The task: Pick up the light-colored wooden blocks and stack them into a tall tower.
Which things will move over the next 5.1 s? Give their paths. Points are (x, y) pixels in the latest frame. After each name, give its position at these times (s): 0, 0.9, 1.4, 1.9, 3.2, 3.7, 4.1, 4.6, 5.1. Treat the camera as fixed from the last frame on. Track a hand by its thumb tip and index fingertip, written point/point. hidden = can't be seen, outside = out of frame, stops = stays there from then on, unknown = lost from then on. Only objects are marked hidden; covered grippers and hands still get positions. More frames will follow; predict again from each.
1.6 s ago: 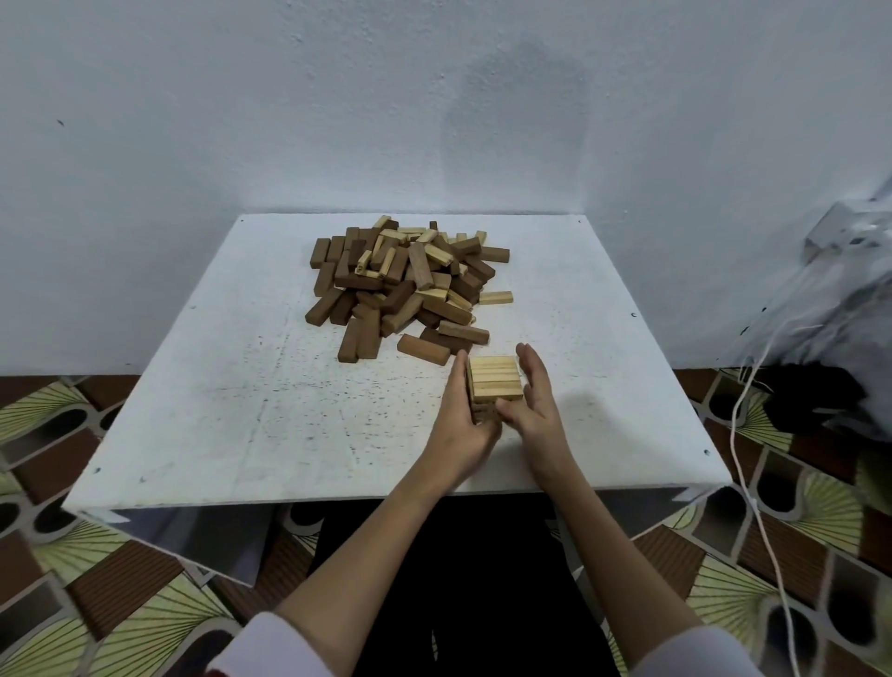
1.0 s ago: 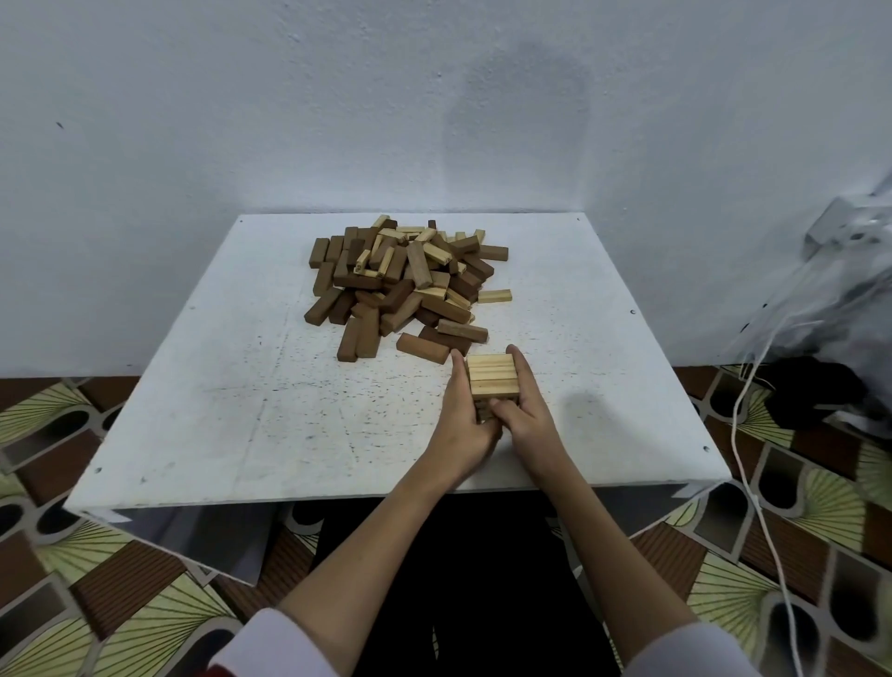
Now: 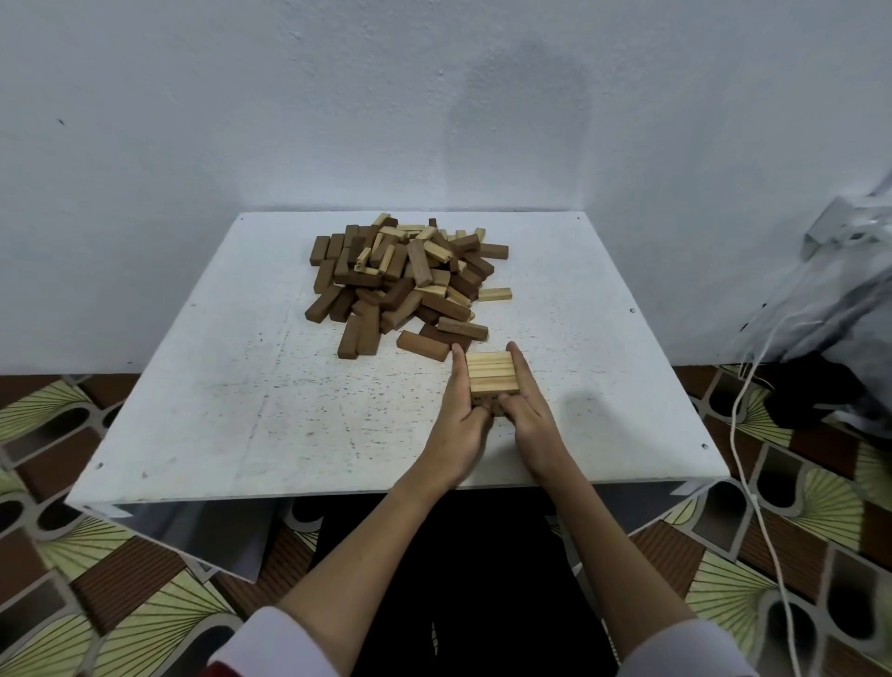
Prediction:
light wooden block: (362, 257) (362, 257) (362, 257) (362, 257) (361, 247) (350, 247) (354, 299) (346, 380) (349, 388)
light wooden block: (495, 293) (495, 293) (495, 293) (495, 293) hidden hidden hidden hidden (398, 379)
light wooden block: (438, 251) (438, 251) (438, 251) (438, 251) (438, 251) (430, 253) (368, 286) (380, 385) (385, 385)
left hand: (487, 402)/(459, 346) (482, 395)/(459, 345) (483, 397)/(458, 348) (465, 426)/(454, 351) (359, 261)/(355, 238) (347, 253)/(343, 240) (354, 295)/(371, 283) (338, 374)/(359, 371) (348, 376)/(360, 362)
right hand: (504, 394)/(508, 345) (504, 393)/(508, 346) (502, 396)/(507, 346) (545, 364)/(527, 344) (490, 253)/(485, 253) (438, 256)/(443, 236) (374, 289)/(381, 285) (391, 379)/(399, 369) (401, 375)/(398, 352)

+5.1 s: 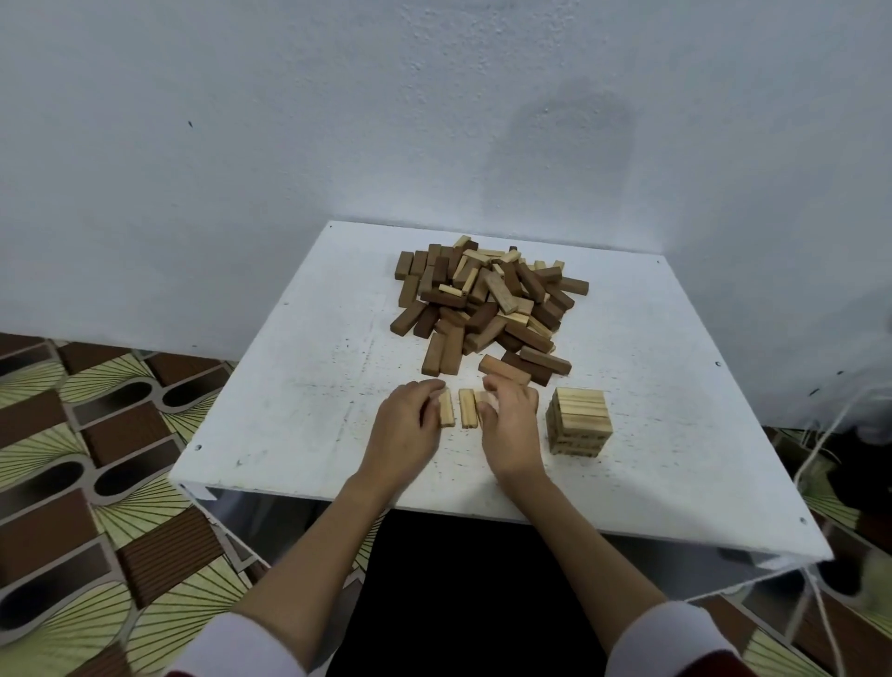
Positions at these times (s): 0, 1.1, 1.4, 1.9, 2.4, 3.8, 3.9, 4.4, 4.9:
light wooden block: (446, 408) (444, 420) (443, 421) (441, 423) (441, 421) (572, 407) stops
light wooden block: (484, 403) (474, 423) (473, 424) (472, 424) (471, 421) (604, 411) stops
light wooden block: (468, 408) (459, 421) (458, 422) (457, 422) (455, 421) (587, 409) stops
left hand: (437, 394)/(446, 381) (460, 447)/(446, 370) (458, 446)/(449, 368) (462, 446)/(448, 369) (459, 446)/(448, 371) (596, 438)/(576, 353) (597, 439)/(578, 356) (593, 434)/(574, 351) (542, 386)/(547, 380)
right hand: (485, 400)/(482, 376) (455, 444)/(464, 384) (454, 446)/(466, 380) (454, 446)/(467, 381) (458, 441)/(458, 378) (584, 439)/(593, 362) (584, 440)/(592, 363) (582, 432)/(589, 359) (654, 407)/(605, 381)

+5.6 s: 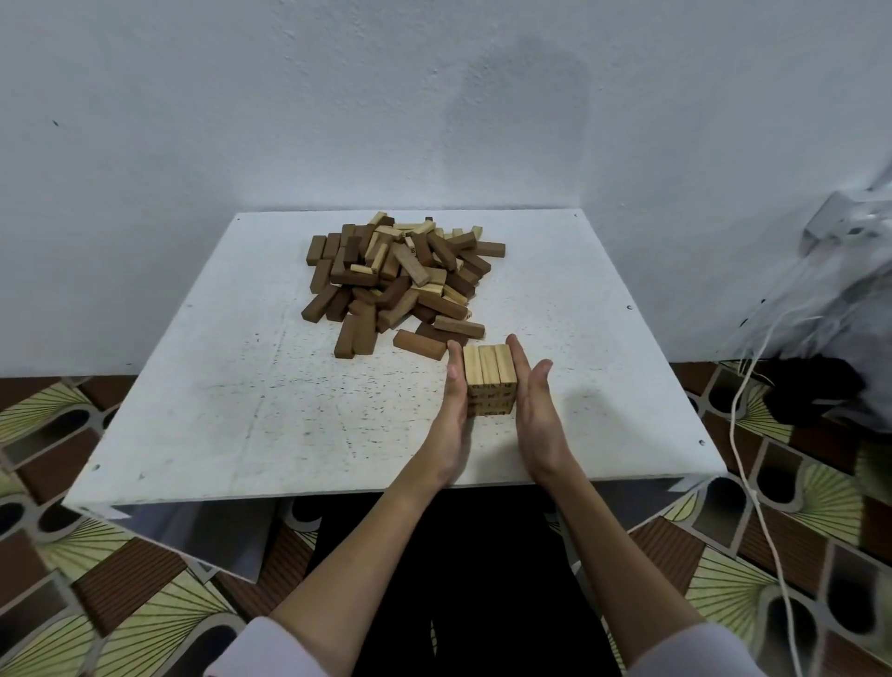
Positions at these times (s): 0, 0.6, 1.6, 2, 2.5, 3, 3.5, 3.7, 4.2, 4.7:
light wooden block: (454, 296) (454, 296) (454, 296) (454, 296) (454, 296) (454, 296) (454, 296) (454, 296) (451, 290) (485, 291)
left hand: (460, 361)/(461, 340) (481, 365)/(462, 332) (469, 363)/(465, 341) (473, 363)/(461, 334) (459, 366)/(462, 344) (443, 357)/(459, 333) (389, 290)/(400, 285) (371, 277)/(379, 260) (367, 272)/(371, 263) (368, 262)/(373, 259)
right hand: (538, 358)/(507, 336) (527, 356)/(506, 334) (500, 386)/(508, 336) (505, 384)/(509, 337) (507, 396)/(509, 348) (515, 417)/(514, 348) (492, 302)/(467, 297) (471, 309)/(448, 292) (466, 314)/(460, 299) (483, 309)/(484, 288)

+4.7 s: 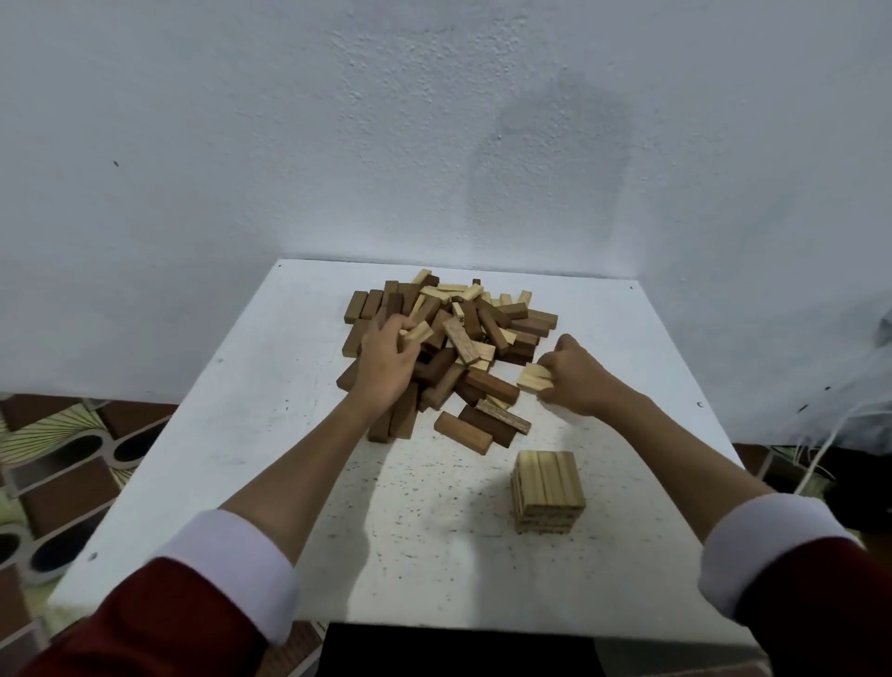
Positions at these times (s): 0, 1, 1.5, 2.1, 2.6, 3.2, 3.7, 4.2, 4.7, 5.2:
light wooden block: (418, 334) (401, 429) (391, 489) (396, 515) (396, 515) (396, 514) (395, 515) (397, 514) (449, 485) (564, 491)
light wooden block: (538, 373) (411, 473) (409, 481) (397, 499) (396, 498) (396, 496) (395, 497) (395, 497) (446, 467) (562, 473)
light wooden block: (532, 382) (425, 468) (428, 480) (401, 483) (401, 482) (395, 483) (395, 483) (394, 483) (444, 452) (559, 457)
left hand: (415, 334)/(419, 330) (391, 471)/(406, 446) (370, 487)/(401, 435) (412, 518)/(405, 426) (400, 522)/(394, 427) (402, 521)/(394, 428) (405, 522)/(392, 428) (407, 524)/(395, 434) (455, 492)/(434, 386) (572, 503)/(553, 385)
right hand: (535, 393)/(535, 367) (405, 470)/(431, 450) (449, 477)/(437, 449) (466, 522)/(411, 440) (460, 512)/(439, 440) (453, 503)/(436, 444) (433, 501)/(432, 447) (445, 492)/(432, 445) (463, 489)/(460, 411) (566, 500)/(567, 416)

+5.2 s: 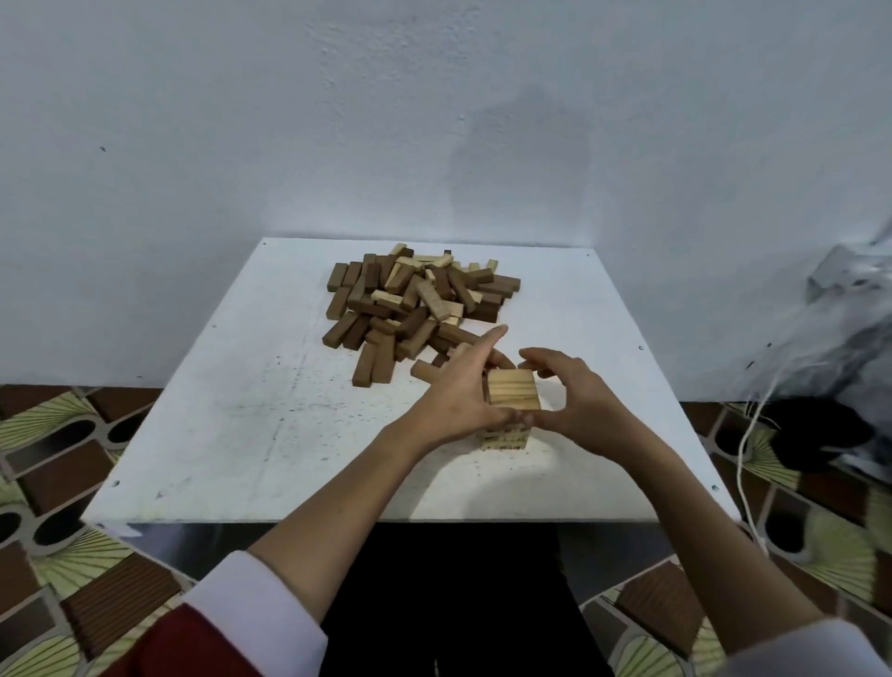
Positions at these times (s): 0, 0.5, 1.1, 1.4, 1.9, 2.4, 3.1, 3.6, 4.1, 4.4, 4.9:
left hand: (522, 416)/(507, 324) (519, 428)/(496, 340) (520, 427)/(494, 342) (486, 386)/(484, 358) (466, 386)/(479, 378) (470, 396)/(484, 374) (500, 421)/(479, 362) (500, 417)/(483, 366) (498, 415)/(479, 367) (494, 416)/(473, 368) (458, 417)/(451, 354)
right hand: (519, 415)/(519, 349) (516, 426)/(517, 354) (510, 422)/(506, 353) (530, 371)/(532, 345) (564, 383)/(532, 372) (551, 383)/(524, 371) (527, 417)/(529, 366) (528, 413)/(528, 367) (528, 414)/(528, 370) (529, 413)/(528, 370) (553, 381)/(538, 347)

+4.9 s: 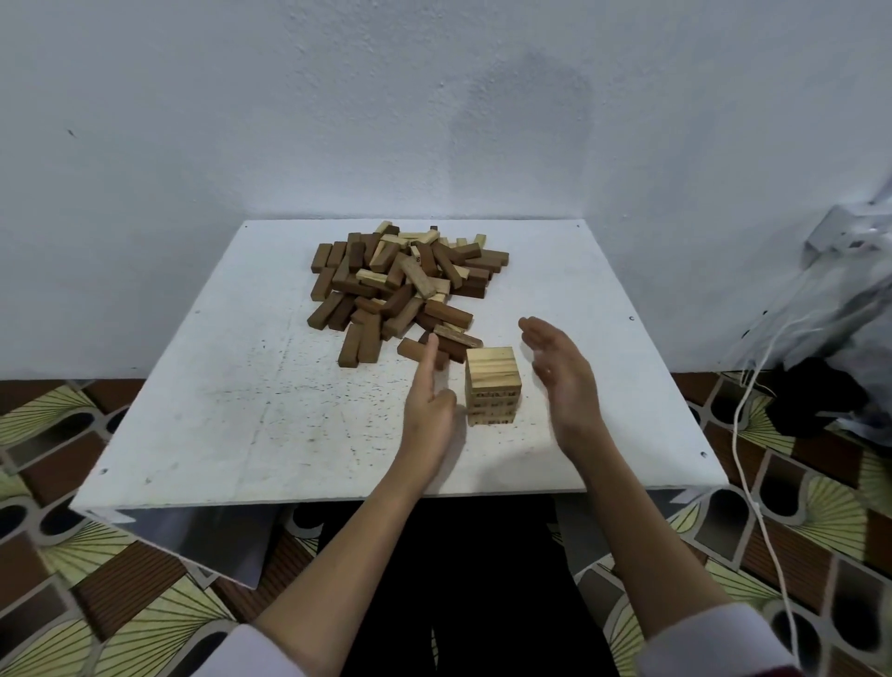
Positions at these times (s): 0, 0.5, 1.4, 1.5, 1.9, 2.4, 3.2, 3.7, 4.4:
light wooden block: (372, 276) (372, 276) hidden hidden hidden (359, 267) (360, 387) (360, 399) (360, 408)
light wooden block: hidden hidden (449, 301) (450, 296) (459, 305) (483, 298) (378, 385) (376, 395) (377, 404)
light wooden block: hidden hidden (452, 320) (452, 320) (453, 317) (489, 286) (390, 373) (394, 380) (388, 396)
left hand: (443, 393)/(434, 329) (365, 299)/(386, 282) (368, 279)/(370, 277) (363, 279)/(371, 276) (375, 284)/(378, 284) (346, 259)/(354, 263) (376, 406)/(369, 355) (382, 408)/(363, 369) (378, 419)/(354, 393)
right hand: (537, 352)/(523, 318) (458, 305)/(445, 305) (443, 304)/(445, 293) (453, 303)/(450, 292) (446, 311)/(466, 304) (482, 301)/(495, 287) (379, 369)/(385, 371) (398, 378)/(400, 374) (389, 378)/(400, 364)

